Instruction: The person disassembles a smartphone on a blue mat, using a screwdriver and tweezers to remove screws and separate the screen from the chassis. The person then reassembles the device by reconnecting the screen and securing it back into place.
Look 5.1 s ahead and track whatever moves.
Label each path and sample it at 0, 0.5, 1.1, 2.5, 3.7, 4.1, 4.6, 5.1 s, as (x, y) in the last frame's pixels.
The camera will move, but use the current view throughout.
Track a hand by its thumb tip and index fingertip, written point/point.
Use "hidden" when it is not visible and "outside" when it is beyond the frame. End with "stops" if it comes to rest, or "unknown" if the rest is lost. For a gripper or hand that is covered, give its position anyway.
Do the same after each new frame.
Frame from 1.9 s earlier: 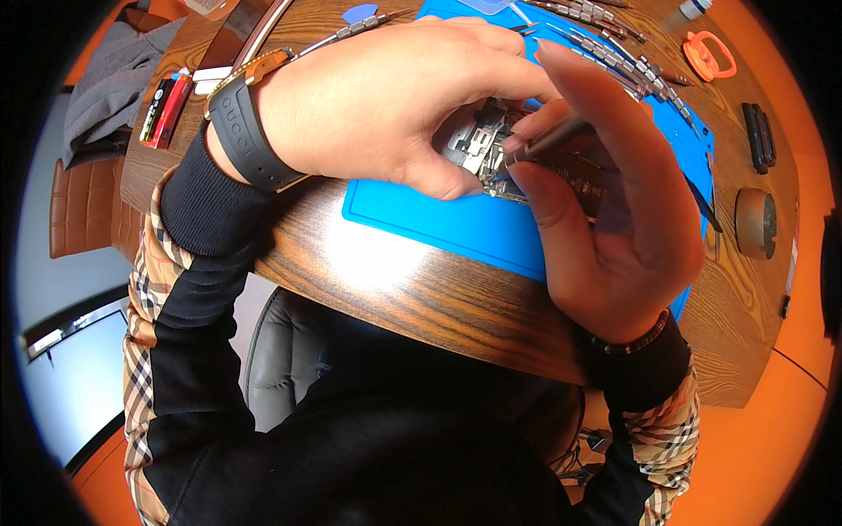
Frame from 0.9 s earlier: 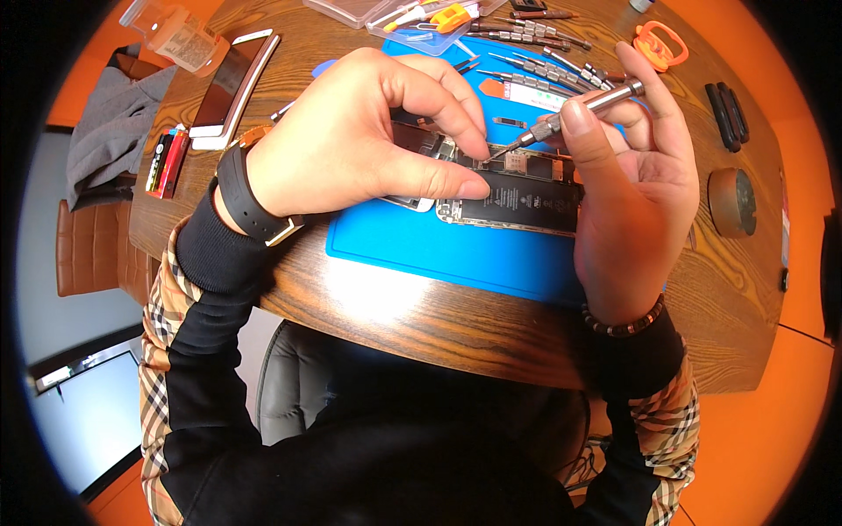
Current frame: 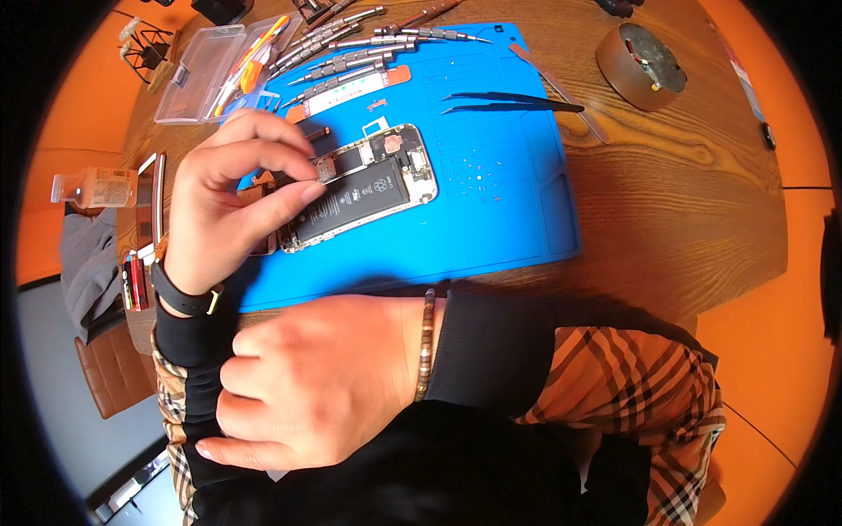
silver precision screwdriver: hidden hidden hidden (264, 134) (240, 189) (242, 190) (239, 217) (239, 211)
left hand: (310, 194)/(307, 181) (431, 144)/(433, 129) (431, 148)/(437, 134) (245, 174)/(243, 147) (292, 251)/(290, 182) (294, 255)/(294, 190) (294, 245)/(283, 171) (287, 254)/(291, 180)
right hand: (254, 442)/(215, 431) (252, 464)/(210, 451) (248, 461)/(200, 438) (264, 154)/(207, 37) (267, 215)/(187, 168) (267, 219)/(189, 183) (265, 227)/(190, 203) (264, 233)/(192, 205)

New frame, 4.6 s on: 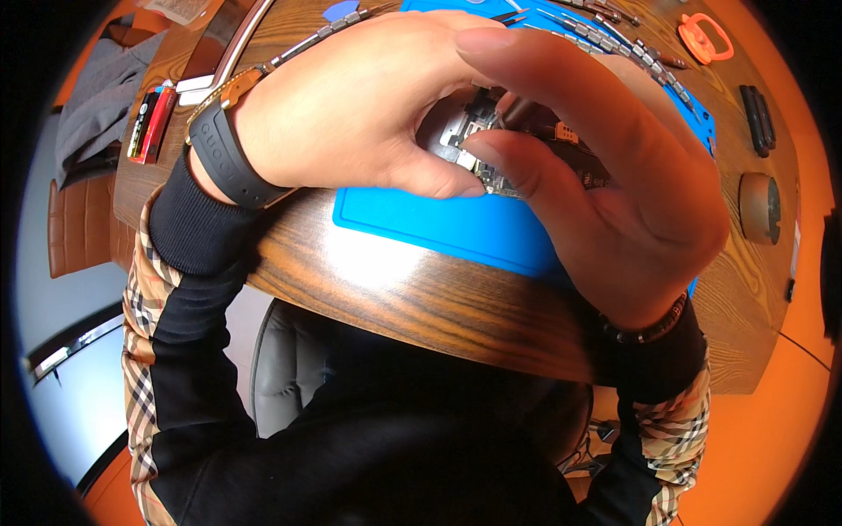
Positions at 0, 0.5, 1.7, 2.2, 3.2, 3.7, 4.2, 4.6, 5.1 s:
silver precision screwdriver: (514, 113) (522, 108) (510, 123) (516, 119) (527, 105) (517, 108) (538, 99) (553, 94) (626, 79)
left hand: (473, 174)/(528, 93) (473, 182)/(533, 109) (470, 179)/(520, 88) (458, 187)/(514, 82) (453, 185)/(515, 87) (448, 184)/(514, 94) (463, 183)/(491, 117) (466, 180)/(517, 109) (478, 148)/(498, 97)
right hand: (501, 141)/(480, 40) (493, 147)/(477, 44) (497, 163)/(484, 43) (494, 150)/(495, 37) (490, 148)/(478, 45) (507, 133)/(474, 40) (512, 122)/(505, 15) (530, 110)/outside (661, 86)/(669, 13)

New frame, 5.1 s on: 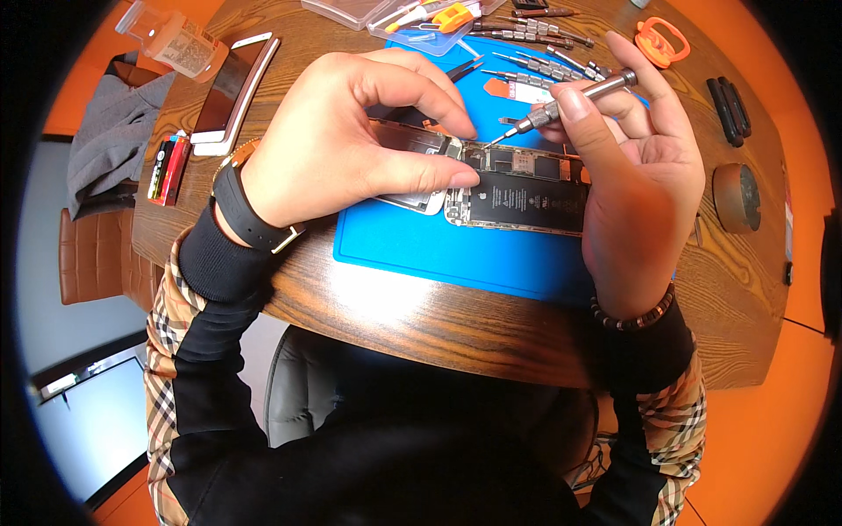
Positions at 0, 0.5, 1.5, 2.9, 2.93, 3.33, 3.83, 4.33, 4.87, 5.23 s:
silver precision screwdriver: (559, 108) (550, 109) hidden hidden hidden hidden (402, 311) (568, 129) (517, 155) (495, 165)
left hand: (448, 186)/(460, 141) (455, 175)/(455, 153) (559, 187)/(569, 175) (604, 181)/(609, 171) (605, 181)/(610, 171) (603, 177)/(611, 170) (497, 79)/(502, 66) (428, 145)/(434, 93) (433, 209)/(475, 136) (437, 210)/(475, 148)
right hand: (583, 109)/(598, 34) (564, 111)/(589, 36) (354, 443)/(313, 449) (392, 468)/(358, 449) (392, 468)/(358, 448) (396, 466)/(360, 450) (422, 355)/(408, 351) (532, 145)/(556, 52) (490, 187)/(512, 58) (482, 196)/(480, 88)

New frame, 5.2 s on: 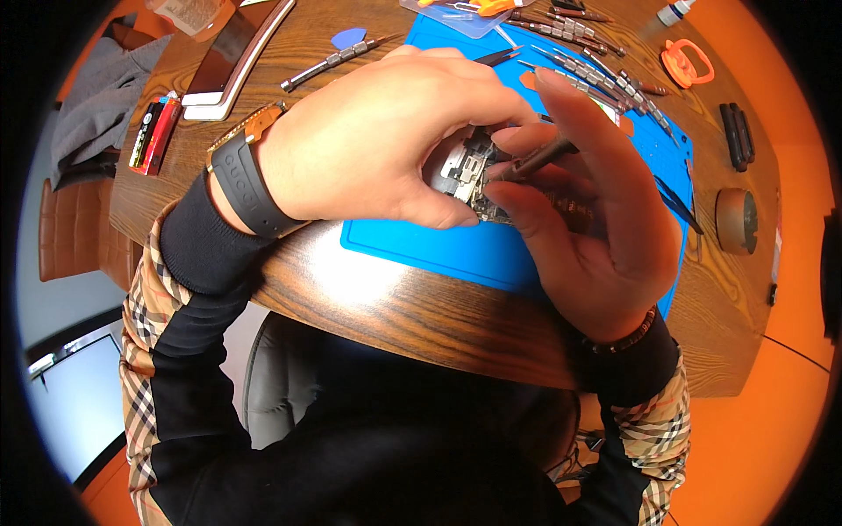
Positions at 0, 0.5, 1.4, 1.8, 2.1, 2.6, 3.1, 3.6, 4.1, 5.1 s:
silver precision screwdriver: (533, 163) hidden hidden hidden hidden (489, 180) (493, 174) (497, 169) (539, 148) (604, 118)
left hand: (453, 201)/(503, 140) (461, 192)/(522, 132) (476, 193)/(526, 133) (457, 210)/(521, 139) (451, 215)/(506, 146) (449, 205)/(477, 157) (448, 207)/(494, 144) (444, 207)/(494, 148) (447, 202)/(497, 137) (477, 182)/(493, 147)
right hand: (508, 192)/(536, 80) (486, 213)/(472, 151) (477, 210)/(452, 158) (468, 212)/(451, 172) (472, 207)/(465, 154) (474, 204)/(453, 135) (495, 190)/(468, 114) (489, 192)/(466, 118) (507, 185)/(477, 114) (609, 123)/(646, 65)

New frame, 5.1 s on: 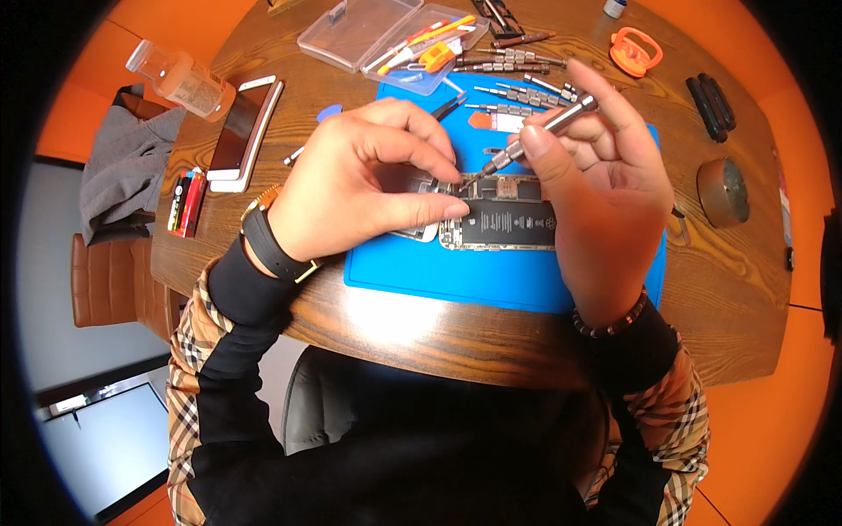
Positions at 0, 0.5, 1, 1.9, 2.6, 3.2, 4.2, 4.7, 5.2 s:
silver precision screwdriver: (534, 137) (540, 137) hidden hidden hidden hidden (493, 153) (637, 129) (612, 144)
left hand: (444, 217)/(451, 186) (453, 200)/(448, 187) (433, 153)/(426, 145) (549, 189)/(555, 177) (555, 183)/(562, 170) (554, 177)/(558, 168) (438, 118)/(426, 122) (423, 159)/(434, 126) (415, 243)/(463, 146)
right hand: (534, 141)/(565, 74) (536, 135)/(575, 69) (382, 357)/(318, 336) (318, 410)/(284, 377) (327, 409)/(295, 374) (321, 409)/(289, 371) (476, 176)/(477, 89) (648, 129)/(706, 55) (614, 141)/(616, 59)

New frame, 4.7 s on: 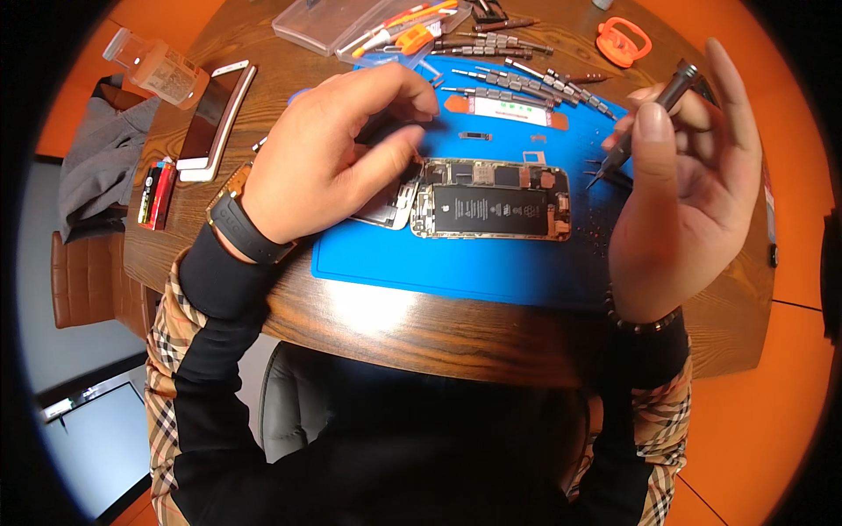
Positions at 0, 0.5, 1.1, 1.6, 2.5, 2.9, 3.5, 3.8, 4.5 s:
silver precision screwdriver: (642, 125) (611, 138) hidden hidden (544, 224) (538, 228) (554, 224) (556, 226) (563, 228)
phone screen assembly with metal backplate: (384, 200) (386, 191) (387, 193) (390, 193) (376, 181) (377, 181) (389, 186) (388, 190) (367, 186)
left hand: (406, 146)/(419, 112) (396, 236)/(450, 134) (394, 228)/(451, 135) (400, 229)/(452, 140) (397, 230)/(447, 124) (395, 231)/(454, 122) (390, 226)/(453, 151) (392, 235)/(455, 163) (328, 233)/(345, 131)
right hand: (655, 126)/(718, 58) (613, 135)/(620, 51) (532, 182)/(516, 150) (506, 216)/(511, 133) (509, 235)/(503, 162) (516, 231)/(513, 164) (530, 257)/(512, 175) (531, 256)/(510, 179) (533, 258)/(517, 177)

